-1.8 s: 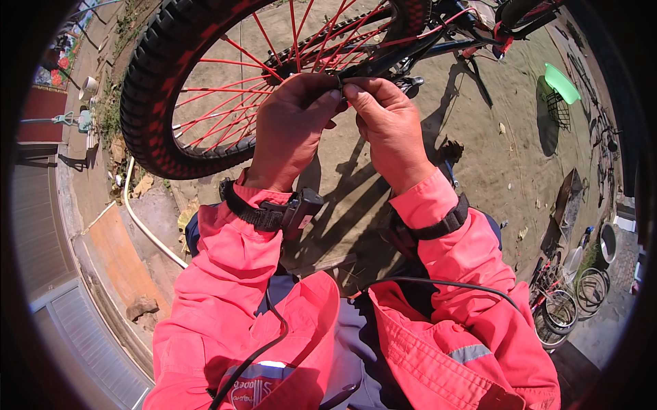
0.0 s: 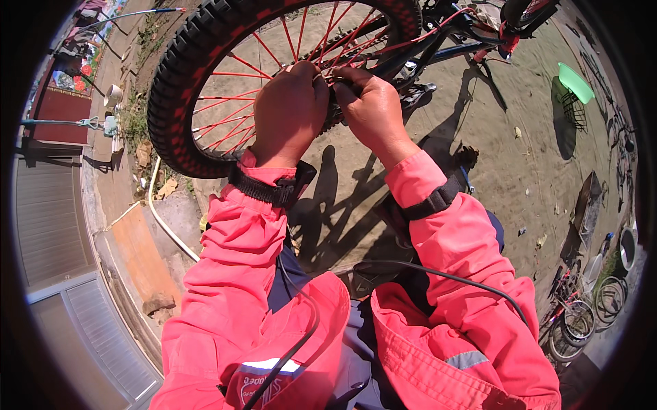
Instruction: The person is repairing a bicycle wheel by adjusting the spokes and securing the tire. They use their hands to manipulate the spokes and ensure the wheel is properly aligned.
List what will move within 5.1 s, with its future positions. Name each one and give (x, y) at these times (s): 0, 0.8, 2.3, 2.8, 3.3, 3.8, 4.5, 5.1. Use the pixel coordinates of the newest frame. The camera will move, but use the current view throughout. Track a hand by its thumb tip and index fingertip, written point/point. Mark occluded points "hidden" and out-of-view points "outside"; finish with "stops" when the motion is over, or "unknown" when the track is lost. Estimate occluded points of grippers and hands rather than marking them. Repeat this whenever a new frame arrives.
left hand: (323, 78)/(313, 80) (320, 76)/(313, 76) (321, 81)/(313, 79) (319, 80)/(313, 77) (321, 82)/(316, 75) (318, 87)/(319, 81) (322, 88)/(322, 78) (323, 92)/(324, 85)
right hand: (336, 84)/(335, 74) (335, 85)/(335, 76) (335, 82)/(333, 76) (336, 83)/(334, 75) (335, 85)/(336, 75) (334, 87)/(340, 81) (328, 89)/(339, 90) (330, 88)/(339, 87)

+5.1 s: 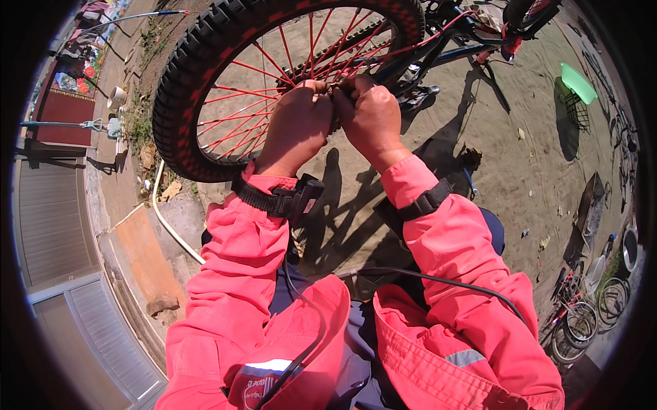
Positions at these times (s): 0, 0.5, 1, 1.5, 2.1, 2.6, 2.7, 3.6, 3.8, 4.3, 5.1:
small metal bolt: (331, 88) (335, 86) (335, 88) (336, 90) (411, 127) (367, 120) (371, 117) (366, 109) (362, 106) (358, 101) (358, 93)
left hand: (326, 96)/(327, 89) (334, 92)/(340, 89) (330, 100)/(340, 93) (333, 98)/(341, 87) (330, 100)/(336, 84) (330, 99)/(335, 83) (331, 98)/(336, 84) (328, 101)/(338, 89) stops
right hand: (333, 92)/(342, 91) (338, 88)/(346, 90) (338, 90)/(346, 90) (340, 90)/(347, 89) (406, 116)/(400, 122) (375, 125)/(363, 115) (376, 118)/(363, 108) (374, 110)/(361, 99) (374, 105)/(361, 98) (368, 101)/(359, 91) (360, 93)/(358, 86)

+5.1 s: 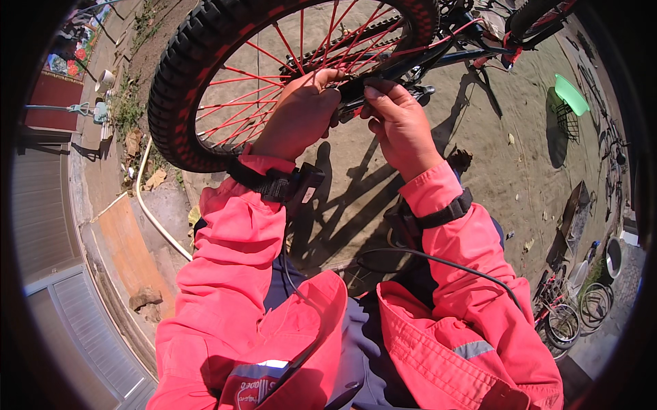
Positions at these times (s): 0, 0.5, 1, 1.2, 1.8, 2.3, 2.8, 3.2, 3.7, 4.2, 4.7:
small metal bolt: (364, 87) (354, 79) stops
right hand: (368, 88)/(365, 80) (352, 87)/(358, 79) stops

